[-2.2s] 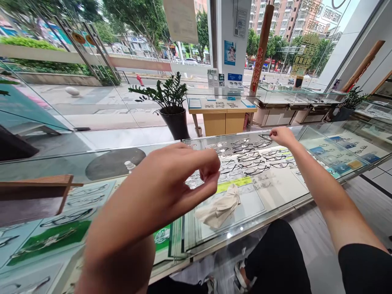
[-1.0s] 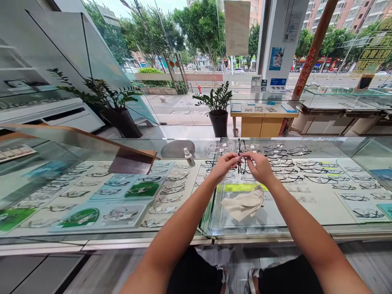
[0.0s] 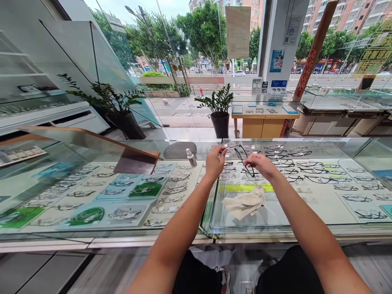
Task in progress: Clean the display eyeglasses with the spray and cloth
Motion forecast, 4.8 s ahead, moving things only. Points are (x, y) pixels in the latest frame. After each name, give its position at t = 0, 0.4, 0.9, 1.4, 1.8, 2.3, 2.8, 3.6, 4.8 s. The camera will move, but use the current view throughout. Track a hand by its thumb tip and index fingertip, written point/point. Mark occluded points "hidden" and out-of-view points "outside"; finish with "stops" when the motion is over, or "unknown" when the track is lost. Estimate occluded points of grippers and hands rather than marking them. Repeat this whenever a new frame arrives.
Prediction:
black half-rim eyeglasses: (244, 160) (248, 153) (252, 147) (254, 148) (263, 144) (262, 146) (262, 146) (256, 151) (254, 153)
small spray bottle: (191, 158) (191, 158) (191, 158) (191, 158) (191, 158) (188, 153) (190, 150) (225, 154) (225, 153)
left hand: (226, 150)/(227, 151) (223, 149)/(217, 142) (246, 163)/(246, 159) (246, 162)/(246, 160) (222, 148)/(224, 148) (193, 148)/(186, 147) (196, 146)/(195, 148) (236, 156)/(231, 159) (234, 152)/(227, 148)
right hand: (244, 159)/(248, 162) (251, 152)/(254, 154) (256, 148)/(255, 151) (256, 149)/(255, 149) (264, 146)/(262, 148) (262, 146)/(262, 148) (261, 147)/(260, 147) (257, 151)/(256, 151) (253, 153)/(252, 152)

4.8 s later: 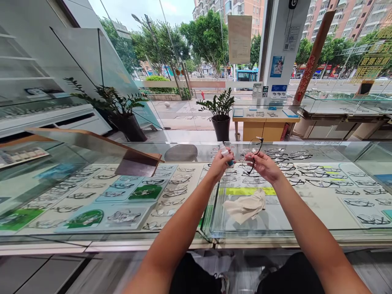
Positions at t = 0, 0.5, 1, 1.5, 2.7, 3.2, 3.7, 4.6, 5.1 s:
black half-rim eyeglasses: (255, 156) (253, 157) (247, 160) (241, 164) (252, 156) (252, 155) (253, 155) (259, 151) (259, 151)
small spray bottle: (227, 156) (226, 156) (229, 157) (229, 158) (215, 153) hidden hidden (198, 159) (198, 159)
left hand: (235, 154)/(229, 151) (220, 143)/(229, 156) (229, 150)/(231, 156) (234, 153)/(232, 157) (217, 146)/(218, 151) unknown
right hand: (254, 156)/(253, 155) (252, 157)/(252, 156) (245, 161)/(245, 163) (237, 167)/(242, 170) (251, 155)/(253, 157) (252, 154)/(254, 157) (253, 154)/(254, 157) (257, 150)/(259, 153) (257, 150)/(258, 153)

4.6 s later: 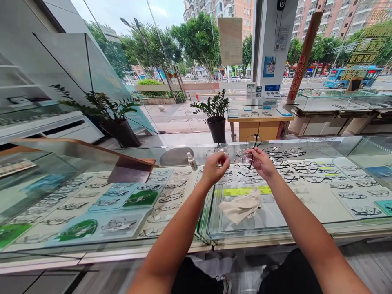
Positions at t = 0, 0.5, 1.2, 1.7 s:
beige cleaning cloth: (241, 207) (240, 208) (243, 189) (232, 171)
left hand: (227, 160)/(224, 164) (249, 217)/(244, 203) (240, 177)/(237, 177) (229, 159)/(226, 161)

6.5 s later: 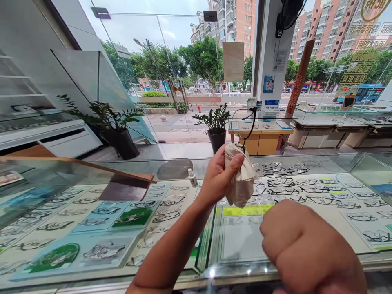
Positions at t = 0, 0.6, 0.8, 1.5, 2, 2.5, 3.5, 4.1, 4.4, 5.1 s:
black half-rim eyeglasses: (246, 136) (249, 139) (250, 139) (244, 142) (246, 136) (244, 135) (242, 152) (237, 152) (237, 151) (240, 155)
beige cleaning cloth: (240, 176) (246, 182) (248, 185) (244, 185) (245, 173) (245, 170) (230, 166) (226, 169) (226, 163) (230, 169)
left hand: (244, 153)/(240, 157) (252, 161)/(249, 157) (256, 162)/(252, 157) (242, 156)/(243, 154) (251, 158)/(248, 148) (244, 151)/(250, 152) (222, 142)/(231, 143) (227, 141)/(224, 140) (226, 143)/(226, 136) (237, 157)/(233, 148)
right hand: (261, 264)/(311, 256) (250, 150)/(247, 154) (252, 149)/(250, 153) (244, 152)/(244, 157) (247, 142)/(246, 147) (247, 141)/(246, 146) (239, 153)/(245, 158) (236, 155)/(240, 163) (236, 155)/(239, 162) (236, 157)/(243, 163)

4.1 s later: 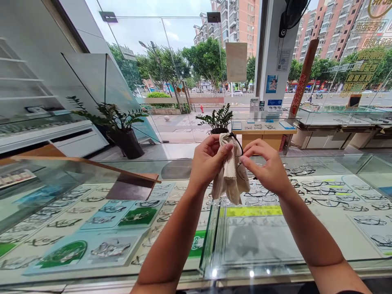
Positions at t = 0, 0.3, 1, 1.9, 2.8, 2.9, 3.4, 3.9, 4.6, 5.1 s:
black half-rim eyeglasses: (241, 153) (241, 152) (244, 155) (247, 161) (249, 160) (253, 156) (249, 157) (261, 150) (262, 153) (256, 160)
beige cleaning cloth: (230, 170) (231, 164) (234, 170) (237, 172) (238, 173) (242, 171) (239, 170) (221, 187) (257, 246) (257, 246)
left hand: (232, 142)/(229, 140) (230, 143)/(231, 136) (242, 158)/(237, 149) (246, 155)/(238, 152) (237, 145)/(236, 153) (244, 153)/(241, 151) (228, 138)/(232, 148) (246, 166)/(239, 166) (270, 234)/(268, 221) (250, 169)/(237, 133)
right hand: (241, 156)/(245, 163) (241, 156)/(244, 163) (240, 158)/(248, 164) (241, 162)/(251, 171) (245, 160)/(254, 168) (247, 158)/(257, 166) (246, 156)/(254, 164) (260, 146)/(266, 154) (260, 149)/(264, 156) (255, 160)/(262, 167)

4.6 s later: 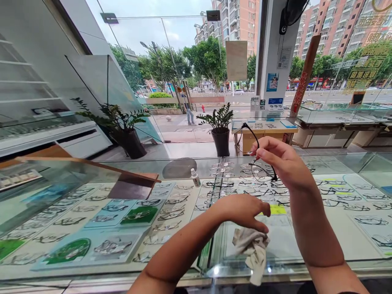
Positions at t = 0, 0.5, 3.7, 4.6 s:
black half-rim eyeglasses: (258, 153) (252, 159) (237, 143) (233, 141)
left hand: (267, 233)/(266, 220) (247, 169)/(233, 133) (233, 152)/(205, 133) (230, 150)/(200, 132)
right hand: (255, 149)/(260, 156) (250, 160)/(258, 167) unknown

